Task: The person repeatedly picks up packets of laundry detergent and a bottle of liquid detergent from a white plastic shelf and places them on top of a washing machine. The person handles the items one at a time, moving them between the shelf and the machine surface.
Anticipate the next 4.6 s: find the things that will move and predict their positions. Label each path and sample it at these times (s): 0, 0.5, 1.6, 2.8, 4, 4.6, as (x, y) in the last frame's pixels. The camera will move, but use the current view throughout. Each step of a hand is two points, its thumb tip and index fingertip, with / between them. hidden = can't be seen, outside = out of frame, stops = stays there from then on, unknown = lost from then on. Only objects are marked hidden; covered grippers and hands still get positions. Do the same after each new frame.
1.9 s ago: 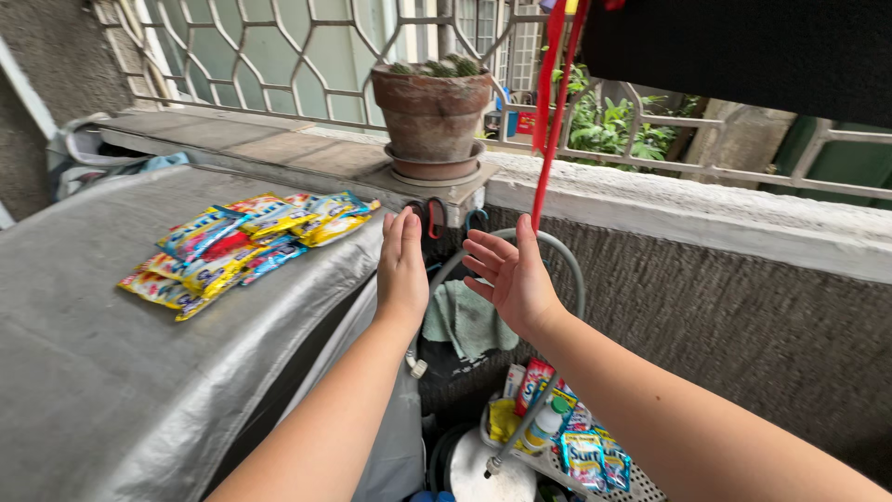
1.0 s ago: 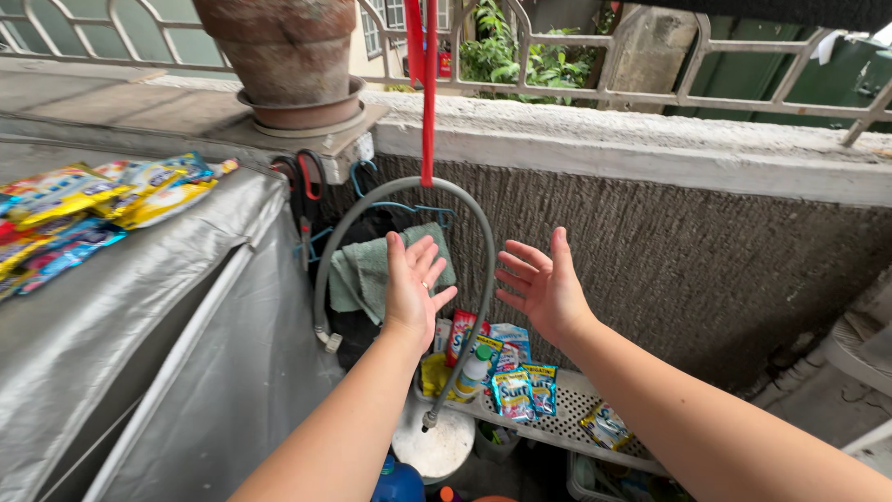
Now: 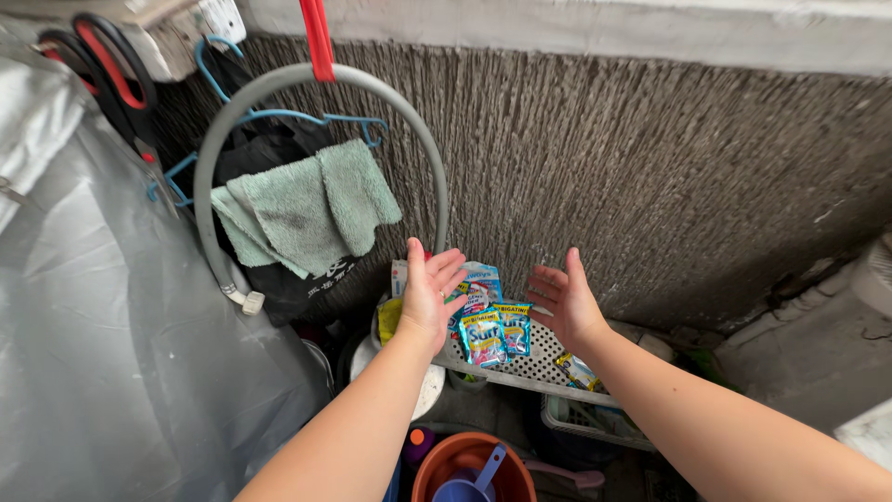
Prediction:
blue Surf sachet: (482, 339) (482, 339) (482, 327) (488, 324) (517, 297) (492, 283)
left hand: (408, 242)/(455, 250) (455, 280)/(489, 291) (447, 306)/(476, 315) (449, 308)/(477, 316) (484, 296)/(509, 307) (439, 261)/(490, 265)
right hand: (576, 252)/(534, 268) (538, 305)/(531, 306) (502, 344)/(505, 337) (504, 339)/(503, 336) (541, 293)/(529, 283) (497, 267)/(489, 264)

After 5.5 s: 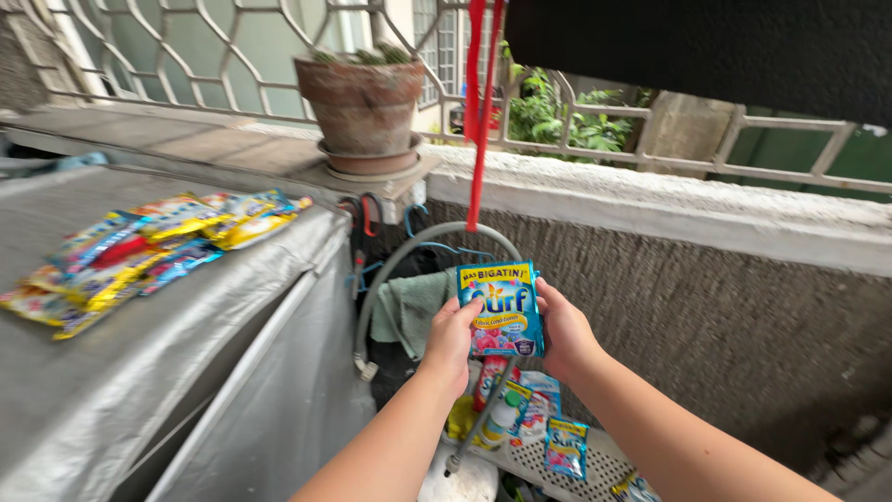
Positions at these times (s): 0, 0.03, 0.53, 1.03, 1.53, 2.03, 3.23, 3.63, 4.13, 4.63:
blue Surf sachet: (500, 310) (493, 304) (392, 277) (282, 271) (16, 288) outside outside outside outside hidden
blue Surf sachet: hidden hidden (465, 277) (392, 263) (295, 263) (218, 258) (68, 249) outside outside (20, 320)
left hand: (477, 300)/(489, 294) (471, 297)/(482, 290) (375, 272)/(385, 266) (285, 279)/(250, 256) (30, 296)/(5, 270) outside (83, 272)/(78, 230) (11, 293)/outside (25, 323)/outside (47, 328)/(19, 313)
right hand: (538, 282)/(508, 293) (536, 280)/(504, 289) (466, 289)/(460, 262) (415, 277)/(406, 246) (334, 276)/(322, 245) (271, 271)/(256, 243) (141, 261)/(117, 218) (91, 275)/(80, 239) (37, 353)/(27, 294) (54, 384)/(60, 329)

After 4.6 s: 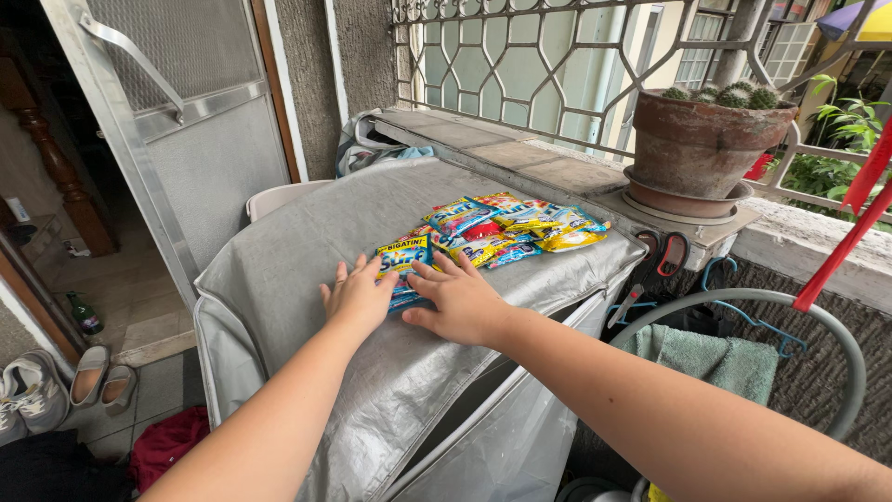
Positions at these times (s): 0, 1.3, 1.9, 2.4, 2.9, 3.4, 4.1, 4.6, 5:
blue Surf sachet: (404, 269) (376, 273) stops
left hand: (394, 275)/(377, 258) (641, 297)/(645, 284) (746, 369)/(771, 376) (812, 433)/(843, 456) (819, 490)/outside outside outside outside outside
right hand: (408, 321)/(412, 281) (751, 364)/(718, 323) outside outside outside outside outside outside outside

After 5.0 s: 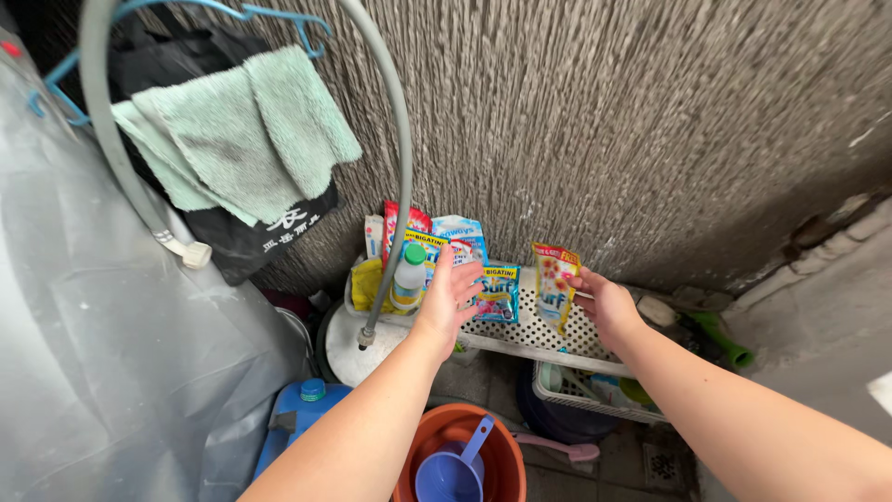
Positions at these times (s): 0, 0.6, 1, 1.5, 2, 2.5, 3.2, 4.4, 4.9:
yellow floral Surf sachet: (555, 287) (514, 241) (461, 202) (277, 94) outside hidden hidden hidden hidden
left hand: (443, 250)/(478, 265) (446, 217)/(462, 230) (425, 214)/(435, 205) (306, 178)/(325, 176) outside outside unknown
right hand: (585, 271)/(569, 277) (575, 210)/(547, 225) (547, 149)/(509, 172) (453, 24)/(403, 51) outside outside unknown

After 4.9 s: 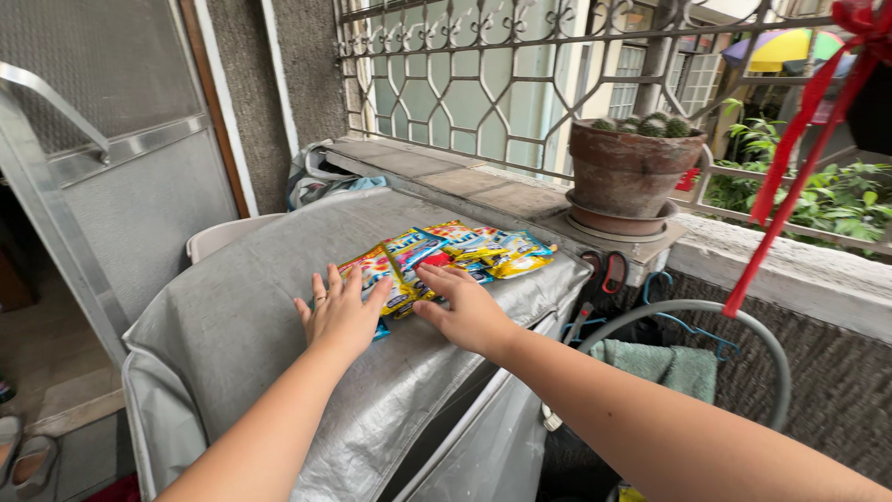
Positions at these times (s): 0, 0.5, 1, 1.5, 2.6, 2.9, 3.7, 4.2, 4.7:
left hand: (388, 283)/(353, 265) (469, 254)/(449, 232) (551, 272)/(552, 258) (641, 335)/(645, 330) (696, 441)/(723, 470) (720, 477)/outside outside outside outside
right hand: (417, 309)/(419, 269) (508, 291)/(506, 272) (642, 311)/(616, 297) (773, 379)/(723, 364) outside outside outside outside outside

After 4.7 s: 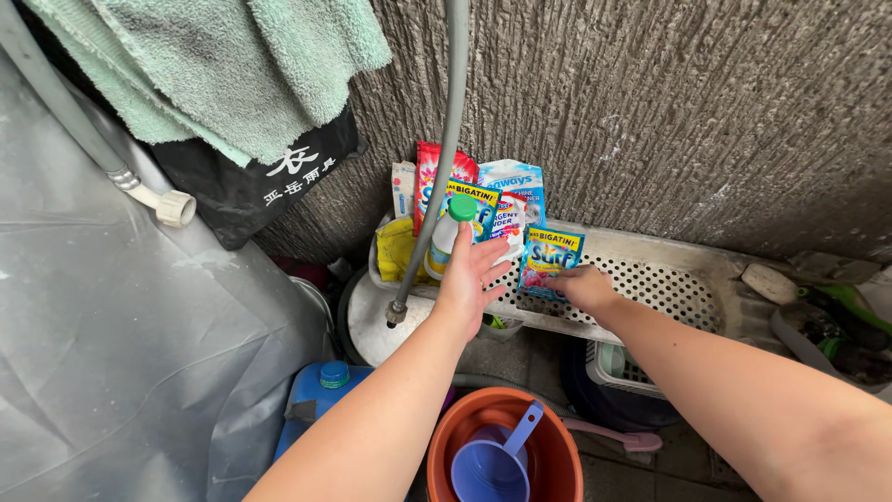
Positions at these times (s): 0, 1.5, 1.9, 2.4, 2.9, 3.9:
blue Surf sachet: (551, 264) (466, 176) (330, 20) hidden hidden hidden
left hand: (461, 226)/(506, 240) (396, 184)/(422, 157) (254, 77)/(288, 21) outside unknown
right hand: (546, 282)/(552, 284) (533, 204)/(503, 162) (457, 74)/(410, 20) unknown

